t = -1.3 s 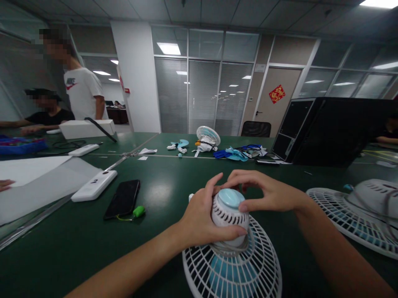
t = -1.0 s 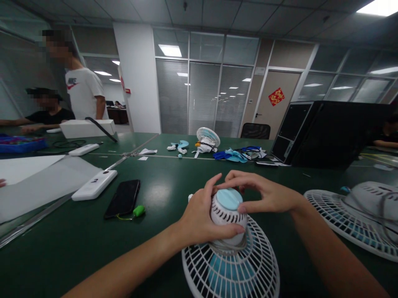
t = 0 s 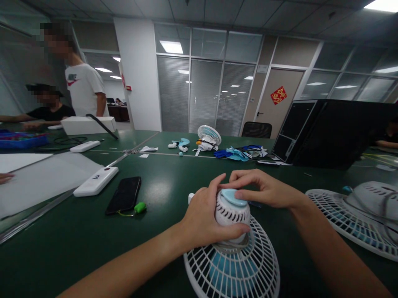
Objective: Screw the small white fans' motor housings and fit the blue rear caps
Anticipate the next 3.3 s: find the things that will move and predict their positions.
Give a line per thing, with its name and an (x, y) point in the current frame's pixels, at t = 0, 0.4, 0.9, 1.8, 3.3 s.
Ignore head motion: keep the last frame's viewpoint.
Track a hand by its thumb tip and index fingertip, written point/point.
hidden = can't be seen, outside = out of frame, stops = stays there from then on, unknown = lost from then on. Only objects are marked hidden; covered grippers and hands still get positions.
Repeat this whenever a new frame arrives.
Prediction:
left hand: (248, 230)/(225, 175) (247, 230)/(225, 175) (245, 227)/(231, 177) (247, 227)/(237, 186) (246, 227)/(227, 176)
right hand: (233, 199)/(219, 194) (232, 198)/(220, 199) (227, 195)/(223, 193) (224, 203)/(230, 198) (224, 198)/(223, 195)

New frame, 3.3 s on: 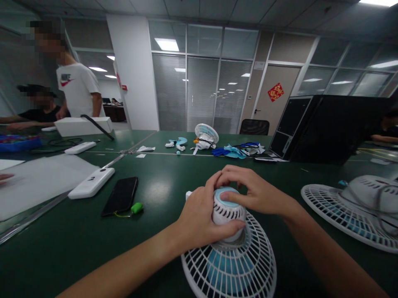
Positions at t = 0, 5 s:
small white fan with blue blades: (229, 243) (271, 174)
right hand: (219, 196)/(219, 193) (273, 155)/(274, 152)

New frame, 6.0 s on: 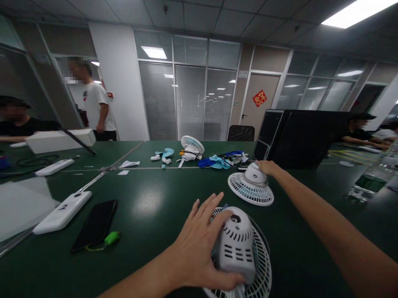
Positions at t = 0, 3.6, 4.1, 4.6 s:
small white fan with gray cord: (238, 251) (305, 207) (317, 211) (334, 216)
left hand: (243, 291)/(236, 213) (268, 207)/(269, 207) (277, 214)/(276, 213) (252, 229)/(251, 225)

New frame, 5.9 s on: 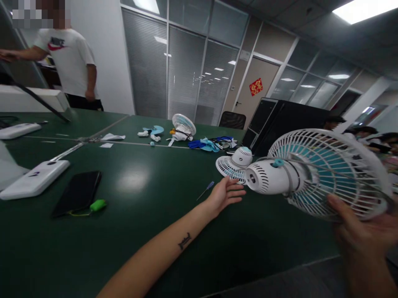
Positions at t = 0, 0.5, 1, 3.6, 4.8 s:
small white fan with gray cord: hidden (280, 188) (269, 191) (237, 190) (179, 246)
left hand: (230, 175)/(242, 182) (242, 187)/(249, 199) (248, 194)/(252, 194) (154, 201)/(161, 198) (160, 259)/(156, 187)

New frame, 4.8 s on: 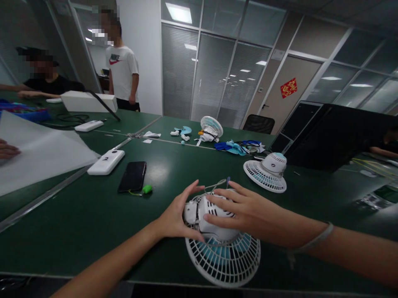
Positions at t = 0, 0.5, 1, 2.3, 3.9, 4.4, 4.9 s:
small white fan with gray cord: (221, 236) (223, 233) (230, 233) (229, 231) (225, 221) stops
round blue rear cap: (280, 156) (280, 156) (280, 156) (280, 156) hidden (299, 167) (304, 165)
left hand: (204, 243)/(198, 181) (215, 232)/(215, 189) (212, 219)/(218, 215) (210, 216)/(213, 199) (201, 255)/(210, 206) stops
right hand: (227, 220)/(205, 220) (274, 291)/(235, 293) (154, 236)/(167, 203) unknown

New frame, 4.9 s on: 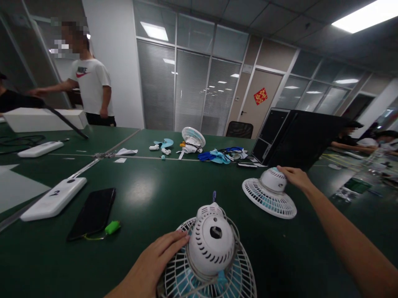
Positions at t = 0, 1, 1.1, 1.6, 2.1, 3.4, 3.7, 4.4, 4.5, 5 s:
round blue rear cap: (284, 170) (292, 165) (310, 167) (252, 233) (242, 236) stops
blue-handled screwdriver: (214, 198) (214, 198) (214, 198) (214, 198) (214, 198) (244, 185) (282, 181) (260, 198) (255, 224) (271, 246)
left hand: outside/(188, 241) (177, 296)/(184, 241) (175, 297)/(184, 243) outside/(187, 241) outside/(183, 242) (171, 249)/(180, 214) (167, 234)/(176, 213) (177, 257)/(186, 228) (177, 256)/(186, 227) (177, 253)/(186, 227)

